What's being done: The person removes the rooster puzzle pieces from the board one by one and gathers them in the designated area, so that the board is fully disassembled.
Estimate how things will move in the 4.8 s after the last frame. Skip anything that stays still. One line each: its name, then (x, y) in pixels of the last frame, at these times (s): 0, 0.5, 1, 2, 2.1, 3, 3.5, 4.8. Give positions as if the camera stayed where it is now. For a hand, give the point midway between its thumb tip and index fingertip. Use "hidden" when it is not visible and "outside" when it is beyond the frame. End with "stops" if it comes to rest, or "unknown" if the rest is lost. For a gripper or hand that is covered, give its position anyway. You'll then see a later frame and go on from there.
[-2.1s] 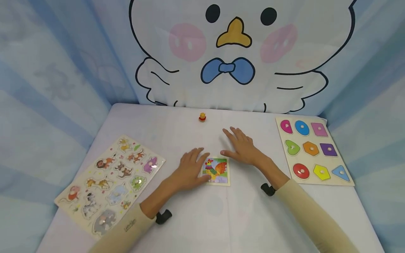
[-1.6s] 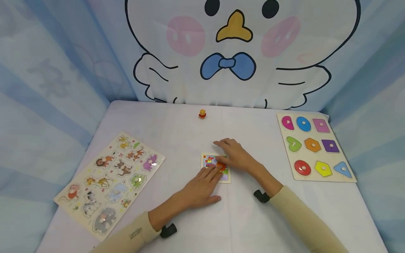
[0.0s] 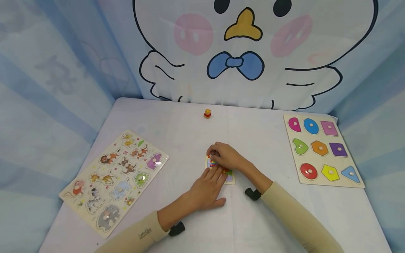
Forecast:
rooster head puzzle piece: (211, 161) (211, 161) (212, 160) (212, 160) (212, 160) (238, 155) (247, 160) (246, 160)
right hand: (211, 156) (211, 155) (212, 155) (213, 155) (213, 155) (239, 151) (247, 155) (247, 155)

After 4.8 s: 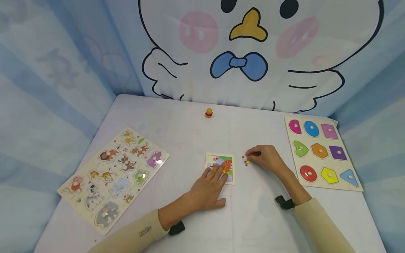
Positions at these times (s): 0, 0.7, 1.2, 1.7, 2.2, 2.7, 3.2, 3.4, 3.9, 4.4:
right hand: (247, 156) (228, 153) (218, 157) stops

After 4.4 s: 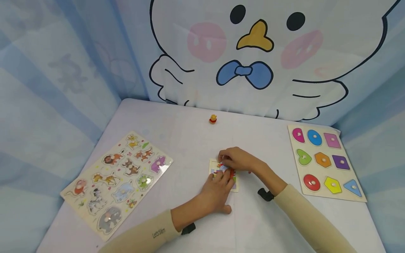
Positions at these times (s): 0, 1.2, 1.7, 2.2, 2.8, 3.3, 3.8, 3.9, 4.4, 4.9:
blue sky puzzle piece: (223, 167) (223, 167) (224, 165) (252, 164) (261, 168) (260, 169) (260, 169) (260, 169) (261, 169) hidden
right hand: (222, 161) (229, 164) (230, 162) (256, 160) (265, 165) (265, 166) (264, 166) (264, 166) (265, 164) (240, 163)

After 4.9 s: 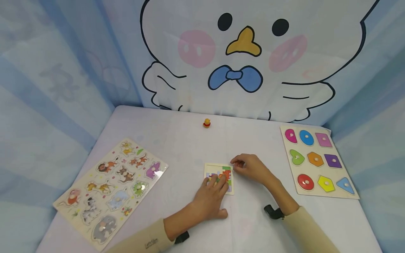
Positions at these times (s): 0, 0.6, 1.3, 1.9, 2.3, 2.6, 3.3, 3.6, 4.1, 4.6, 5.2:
green and red tail puzzle piece: (227, 171) (227, 171) (227, 171) (226, 171) (226, 171) (227, 170) (226, 171) (226, 170) (228, 171) (240, 164) (268, 171)
right hand: (234, 165) (224, 167) (224, 167) (223, 169) (223, 168) (225, 165) (227, 167) (230, 166) (231, 168) (245, 162) (272, 166)

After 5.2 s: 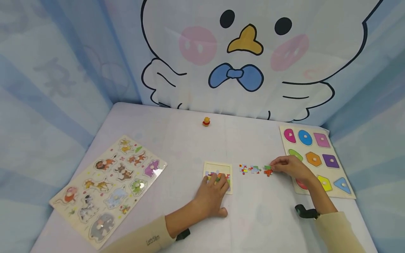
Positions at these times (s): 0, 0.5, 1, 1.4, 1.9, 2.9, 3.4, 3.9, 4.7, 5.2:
right hand: (271, 165) (268, 166) (268, 166) (268, 166) (265, 162) (209, 171) (209, 172) (209, 172) (212, 170) (214, 171)

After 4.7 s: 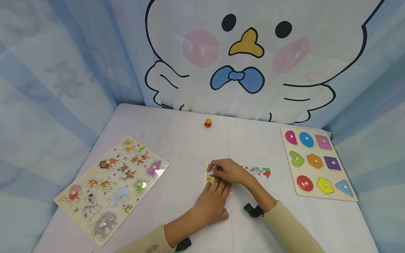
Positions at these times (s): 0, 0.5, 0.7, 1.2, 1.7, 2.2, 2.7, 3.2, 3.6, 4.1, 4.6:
rooster chest puzzle piece: (211, 177) (211, 177) (211, 177) (211, 178) (238, 173) (246, 181) (246, 181) (246, 180) (246, 180) (244, 182) hidden
right hand: (213, 170) (216, 172) (215, 172) (214, 173) (239, 169) (251, 178) (249, 178) (249, 178) (250, 177) (235, 171) (224, 174)

